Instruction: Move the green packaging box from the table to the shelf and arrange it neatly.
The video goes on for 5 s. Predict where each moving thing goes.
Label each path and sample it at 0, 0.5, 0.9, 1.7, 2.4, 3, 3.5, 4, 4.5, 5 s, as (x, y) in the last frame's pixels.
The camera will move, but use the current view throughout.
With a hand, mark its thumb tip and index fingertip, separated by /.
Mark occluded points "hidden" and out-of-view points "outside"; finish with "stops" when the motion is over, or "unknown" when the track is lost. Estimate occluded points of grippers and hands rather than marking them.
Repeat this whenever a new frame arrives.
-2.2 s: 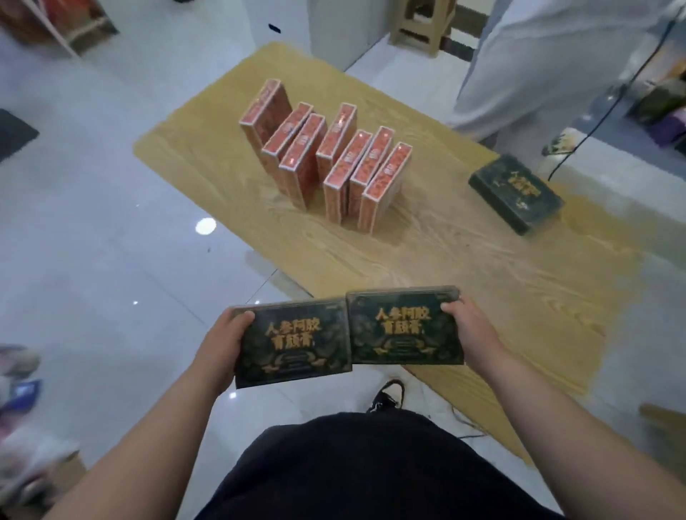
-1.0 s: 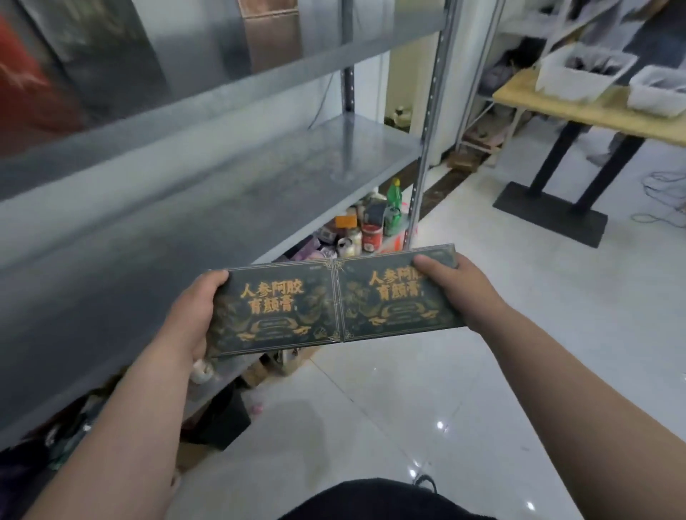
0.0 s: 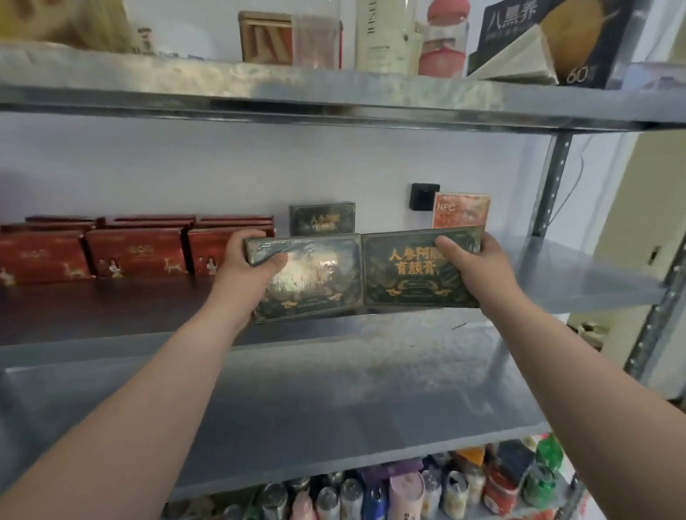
green box with gold lettering: (305, 278) (337, 244) (341, 238) (333, 236) (332, 234) (329, 234) (328, 234) (331, 236) hidden hidden
green box with gold lettering: (421, 269) (413, 245) (405, 240) (390, 226) (388, 227) (388, 227) (391, 229) (395, 230) (395, 230) hidden
left hand: (287, 253)/(267, 233) (327, 237)/(318, 218) (327, 247)/(336, 209) (323, 247)/(326, 209) (320, 249)/(324, 211) (318, 249)/(322, 213) (320, 244)/(323, 209) (402, 304)/(398, 285) outside/(521, 508) outside
right hand: (436, 231)/(455, 229) (424, 232)/(444, 216) (417, 232)/(419, 215) (401, 227)/(396, 206) (345, 207)/(343, 205) (342, 209)/(343, 206) (376, 229)/(369, 218) (425, 300)/(422, 291) outside outside

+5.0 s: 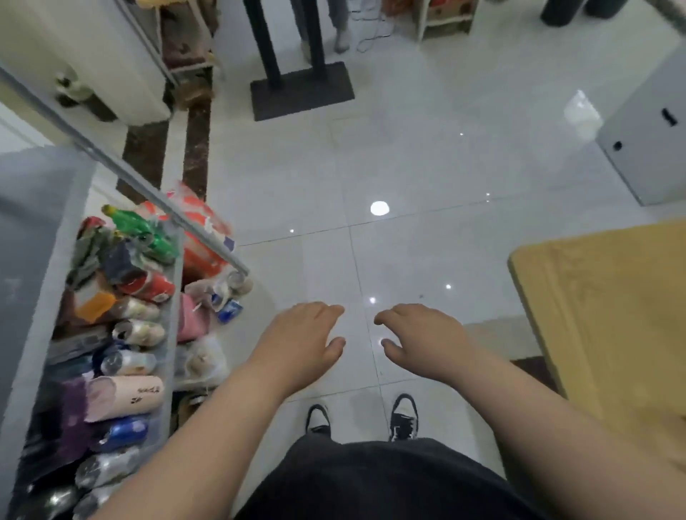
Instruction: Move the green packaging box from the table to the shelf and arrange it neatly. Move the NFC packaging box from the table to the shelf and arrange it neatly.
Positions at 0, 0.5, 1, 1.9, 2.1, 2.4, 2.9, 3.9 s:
left hand: (343, 332)/(342, 300) (489, 477)/(517, 441) outside outside outside outside outside outside
right hand: (383, 333)/(374, 313) outside/(545, 507) outside outside outside outside outside outside

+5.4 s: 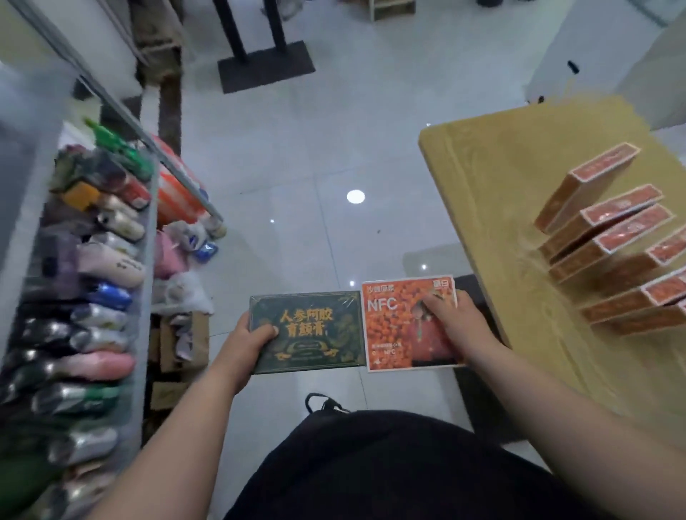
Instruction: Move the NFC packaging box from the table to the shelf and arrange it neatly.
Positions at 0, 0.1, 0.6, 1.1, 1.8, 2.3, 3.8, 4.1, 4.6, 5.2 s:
green box with gold lettering: (307, 331) (262, 314) (77, 241) outside outside outside outside outside outside outside
orange NFC box: (413, 323) (367, 292) (183, 168) outside outside outside outside outside outside outside
left hand: (276, 332)/(274, 314) (228, 319)/(227, 303) (36, 252)/(11, 246) outside outside outside outside outside outside outside
right hand: (422, 297)/(431, 302) (372, 264)/(382, 265) (162, 130)/(183, 136) outside outside outside outside outside outside outside

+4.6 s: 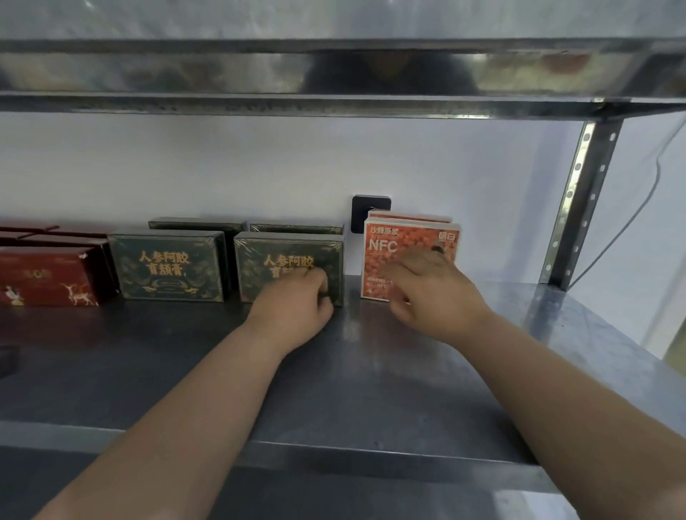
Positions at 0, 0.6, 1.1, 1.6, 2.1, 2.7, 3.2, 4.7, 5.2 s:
left hand: (327, 299)/(322, 291) (360, 456)/(375, 389) outside unknown
right hand: (398, 296)/(389, 277) (397, 487)/(421, 433) unknown

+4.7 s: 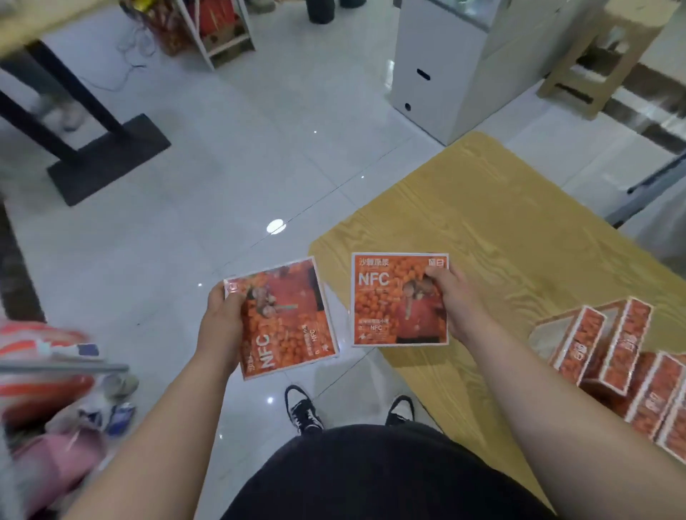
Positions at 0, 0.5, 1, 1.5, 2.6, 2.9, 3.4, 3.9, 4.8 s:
orange NFC box: (282, 317) (168, 432) (12, 488) outside hidden hidden hidden hidden hidden
orange NFC box: (401, 299) (259, 310) (35, 355) outside hidden hidden hidden hidden hidden
left hand: (243, 294)/(245, 282) (110, 424)/(111, 429) outside outside unknown
right hand: (423, 269)/(420, 270) (263, 272)/(257, 272) (38, 315)/(24, 341) outside unknown

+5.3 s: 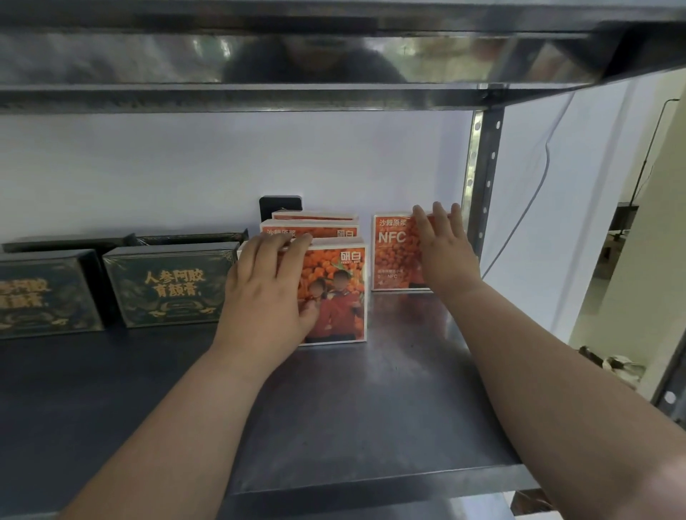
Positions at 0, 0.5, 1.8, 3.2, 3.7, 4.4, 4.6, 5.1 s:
orange NFC box: (307, 293) (307, 292) (292, 322) hidden hidden hidden hidden hidden
orange NFC box: (413, 252) (412, 252) (407, 299) hidden hidden hidden hidden hidden
left hand: (309, 303)/(300, 239) (309, 301)/(298, 237) outside/(390, 447) unknown
right hand: (420, 252)/(422, 206) (418, 258)/(424, 208) outside unknown

